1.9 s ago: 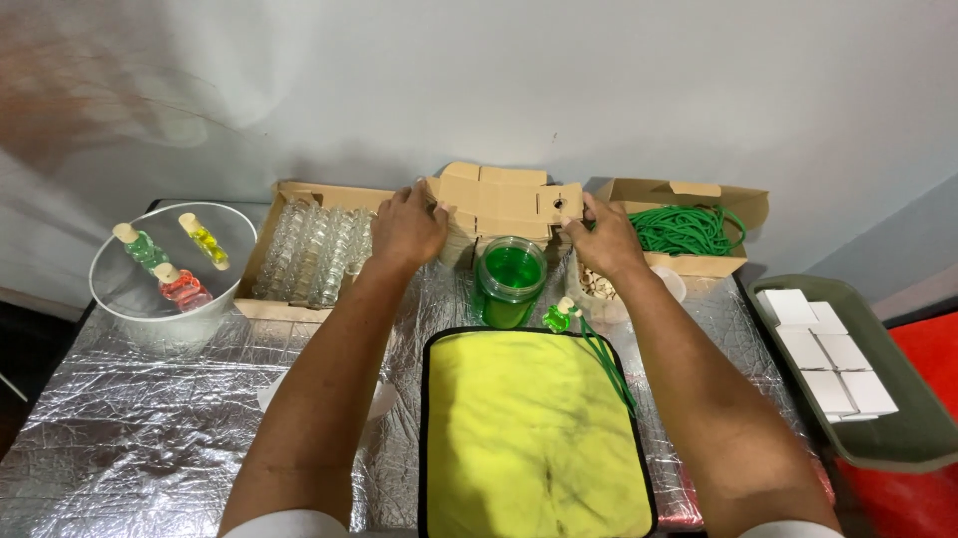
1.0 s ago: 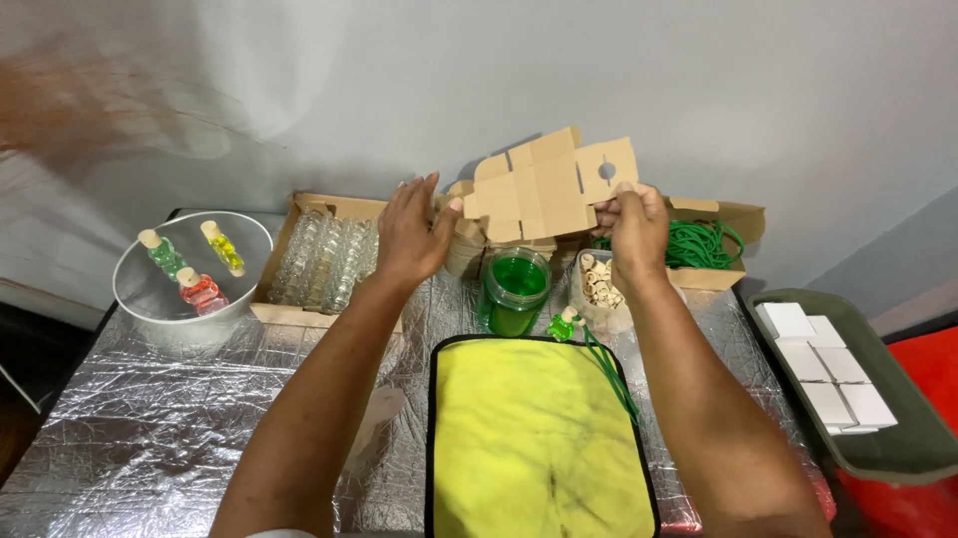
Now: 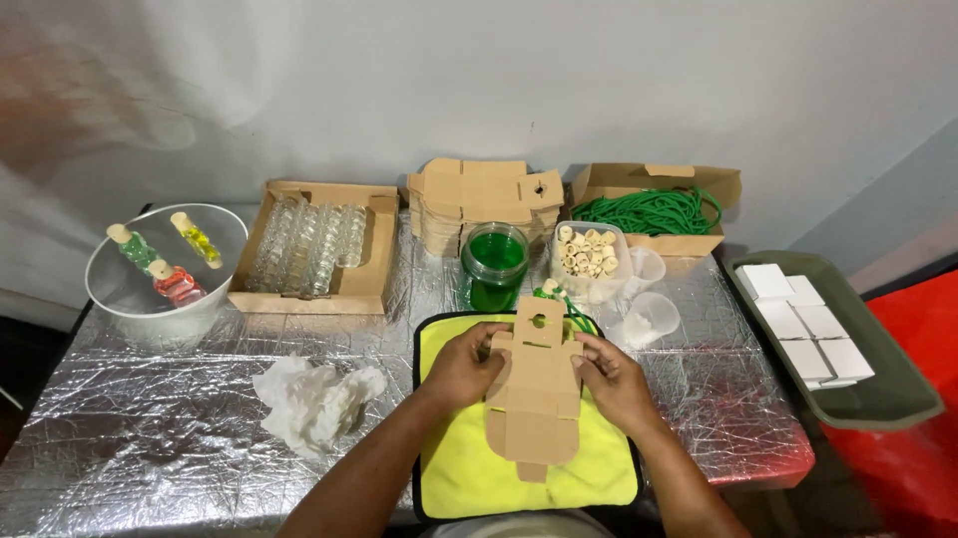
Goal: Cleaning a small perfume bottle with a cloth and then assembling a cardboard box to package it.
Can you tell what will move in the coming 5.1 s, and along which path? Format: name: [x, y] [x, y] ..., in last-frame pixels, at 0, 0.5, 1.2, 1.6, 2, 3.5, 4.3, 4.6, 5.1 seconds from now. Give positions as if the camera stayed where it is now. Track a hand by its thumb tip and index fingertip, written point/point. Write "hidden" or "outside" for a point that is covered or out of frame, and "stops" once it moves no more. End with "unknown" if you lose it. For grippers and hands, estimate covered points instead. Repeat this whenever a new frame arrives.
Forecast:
left hand: [499, 360]/[508, 330] [492, 363]/[507, 340] [500, 358]/[508, 339] [499, 367]/[496, 351] [493, 370]/[489, 338] [520, 380]/[516, 346] [524, 379]/[519, 346] [520, 376]/[517, 341] [536, 365]/[533, 332]
right hand: [583, 364]/[580, 333] [583, 363]/[578, 333] [577, 364]/[571, 345] [568, 366]/[560, 351] [568, 367]/[557, 354] [575, 363]/[565, 347] [566, 356]/[550, 339] [561, 357]/[548, 344] [572, 348]/[562, 334]

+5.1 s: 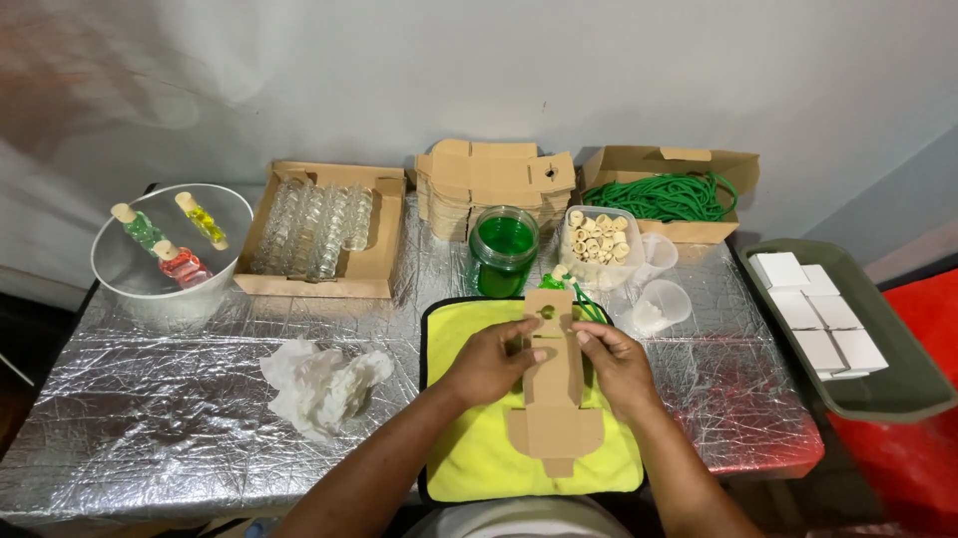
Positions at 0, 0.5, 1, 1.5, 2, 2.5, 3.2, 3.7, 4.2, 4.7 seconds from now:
left hand: [545, 353]/[541, 319] [536, 316]/[549, 303] [543, 320]/[535, 298] [541, 329]/[541, 317] [538, 333]/[539, 323] [546, 358]/[540, 328] [537, 361]/[545, 323] [524, 362]/[533, 322] [525, 354]/[534, 333] [528, 347]/[531, 332]
right hand: [581, 337]/[571, 322] [581, 324]/[573, 314] [582, 327]/[578, 317] [575, 331]/[566, 319] [572, 336]/[564, 326] [573, 337]/[566, 331] [567, 341]/[564, 332] stops

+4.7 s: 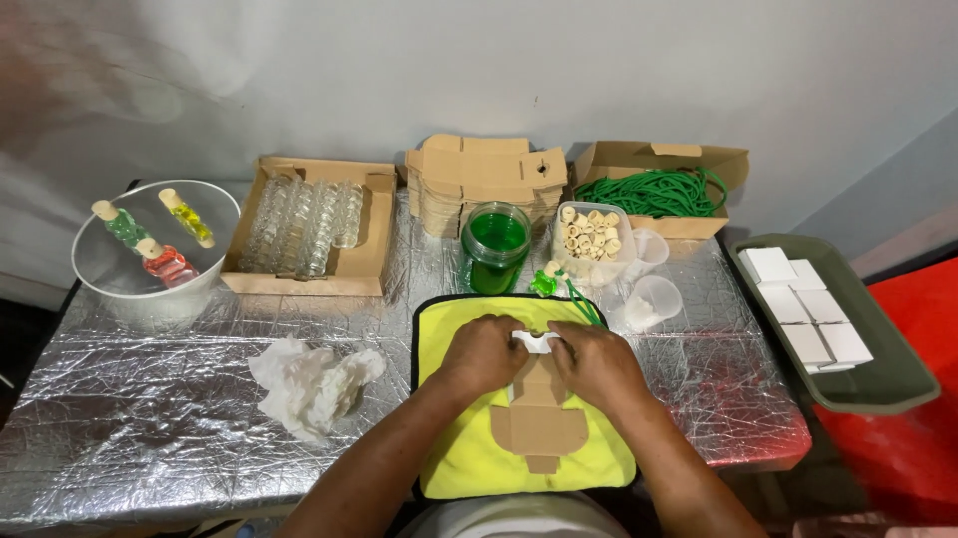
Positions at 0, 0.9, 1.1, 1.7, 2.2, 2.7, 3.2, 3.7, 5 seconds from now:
small foldable cardboard box, brown inside and white outside: [539, 400] [541, 402] [540, 402] [538, 407] [538, 406] [537, 406] [527, 372] [528, 372] [518, 360]
left hand: [519, 346]/[522, 330] [523, 342]/[510, 343] [516, 341]/[508, 345] [524, 343]/[518, 342] [523, 339]/[517, 338] [523, 347]/[512, 341] [483, 335]/[483, 307] [481, 372]/[510, 320] [508, 406]/[492, 350]
right hand: [554, 342]/[546, 326] [555, 344]/[545, 333] [553, 344]/[545, 332] [548, 350]/[556, 345] [548, 345]/[553, 342] [541, 347]/[539, 340] [553, 305]/[564, 285] [558, 307]/[569, 289] [544, 395]/[547, 366]

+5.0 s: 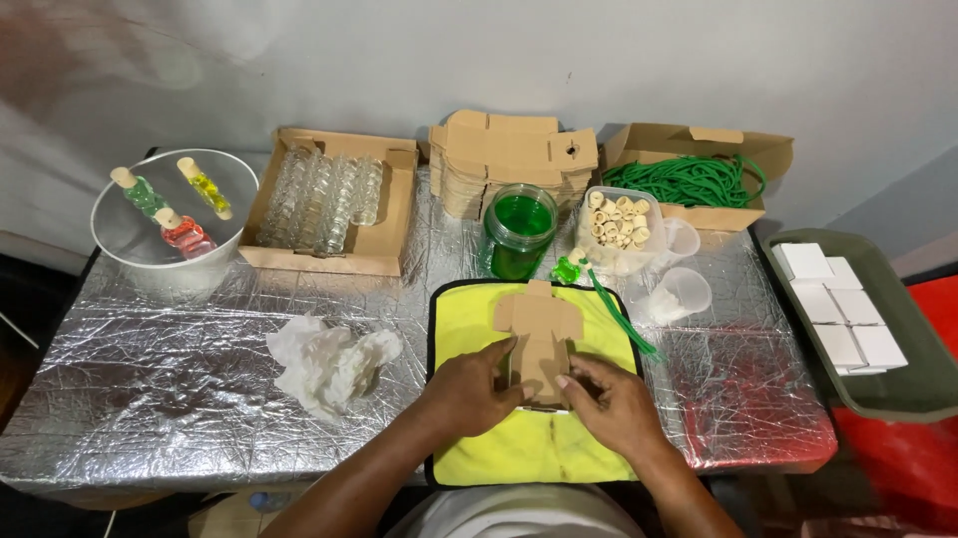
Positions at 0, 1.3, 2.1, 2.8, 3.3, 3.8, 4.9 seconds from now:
small foldable cardboard box, brown inside and white outside: [539, 347] [554, 304] [554, 302] [537, 299] [537, 300] [548, 313] [543, 306]
small green perfume bottle with wooden cap and green cord: [567, 269] hidden hidden hidden hidden [594, 332] [541, 344]
left hand: [528, 394]/[512, 335] [535, 327]/[543, 291] [530, 345]/[536, 300] [514, 345]/[517, 294] [518, 348]/[519, 297] [534, 359]/[539, 306] [534, 376]/[533, 307]
right hand: [563, 383]/[567, 354] [579, 335]/[577, 303] [579, 334]/[579, 301] [569, 280]/[582, 255] [572, 284]/[581, 267] [600, 345]/[599, 315] [551, 340]/[533, 328]

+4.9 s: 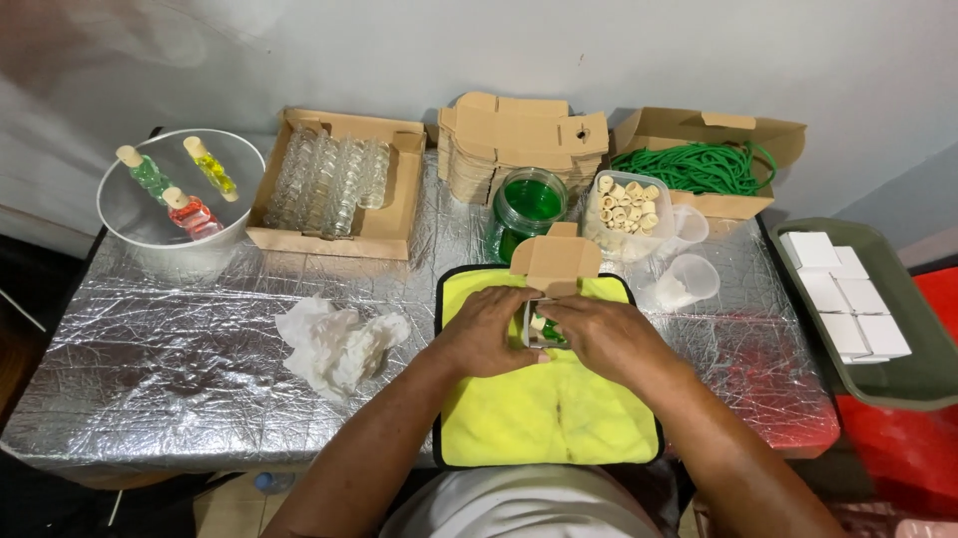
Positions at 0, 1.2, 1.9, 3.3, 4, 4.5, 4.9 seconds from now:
left hand: [542, 362]/[542, 293] [549, 346]/[557, 328] [559, 347]/[564, 330] [568, 342]/[560, 329] [551, 338]/[549, 341] stops
right hand: [560, 326]/[542, 314] [603, 346]/[590, 310] [606, 337]/[587, 316] [585, 337]/[571, 318] [576, 356]/[568, 348] [560, 368]/[554, 348] [553, 356]/[555, 327]

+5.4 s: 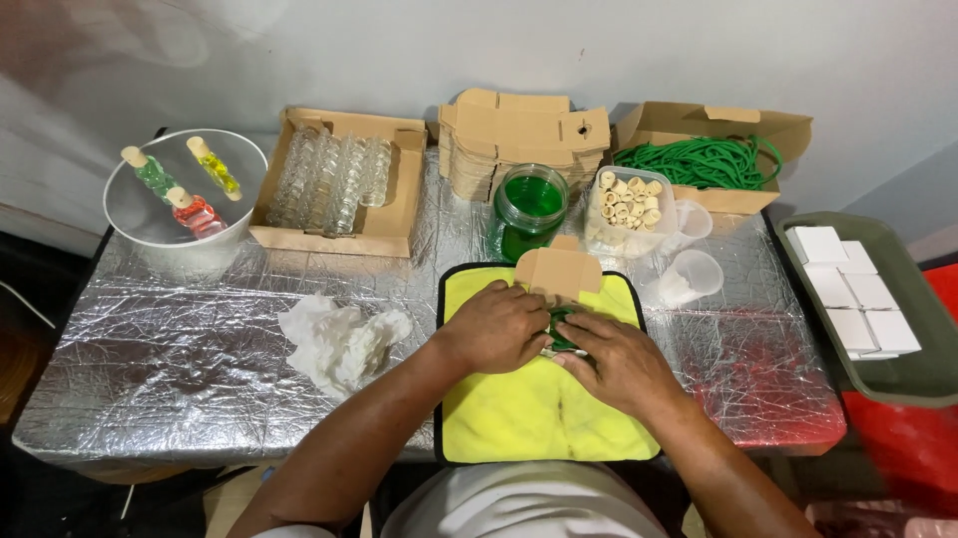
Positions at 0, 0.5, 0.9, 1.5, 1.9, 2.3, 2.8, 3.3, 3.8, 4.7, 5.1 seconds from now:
small green perfume bottle with wooden cap and green cord: [560, 330] [559, 329] [558, 331] [558, 331] [558, 331] [563, 332] [563, 306] stops
left hand: [546, 341]/[540, 327] [544, 339]/[540, 321] [544, 361]/[538, 291] [546, 365]/[540, 298] [522, 291]/[512, 270] [549, 362]/[536, 272] [545, 339]/[539, 258] [544, 333]/[542, 267] [541, 333]/[539, 276] [546, 336]/[540, 265] [545, 336]/[541, 272]
right hand: [556, 357]/[558, 328] [554, 358]/[552, 327] [584, 338]/[591, 297] [574, 329]/[576, 301] [603, 301]/[611, 271] [614, 299]/[609, 276] [613, 285]/[608, 264] [607, 293]/[602, 273] [611, 288]/[598, 292] [613, 290]/[602, 273] [609, 290]/[596, 275]

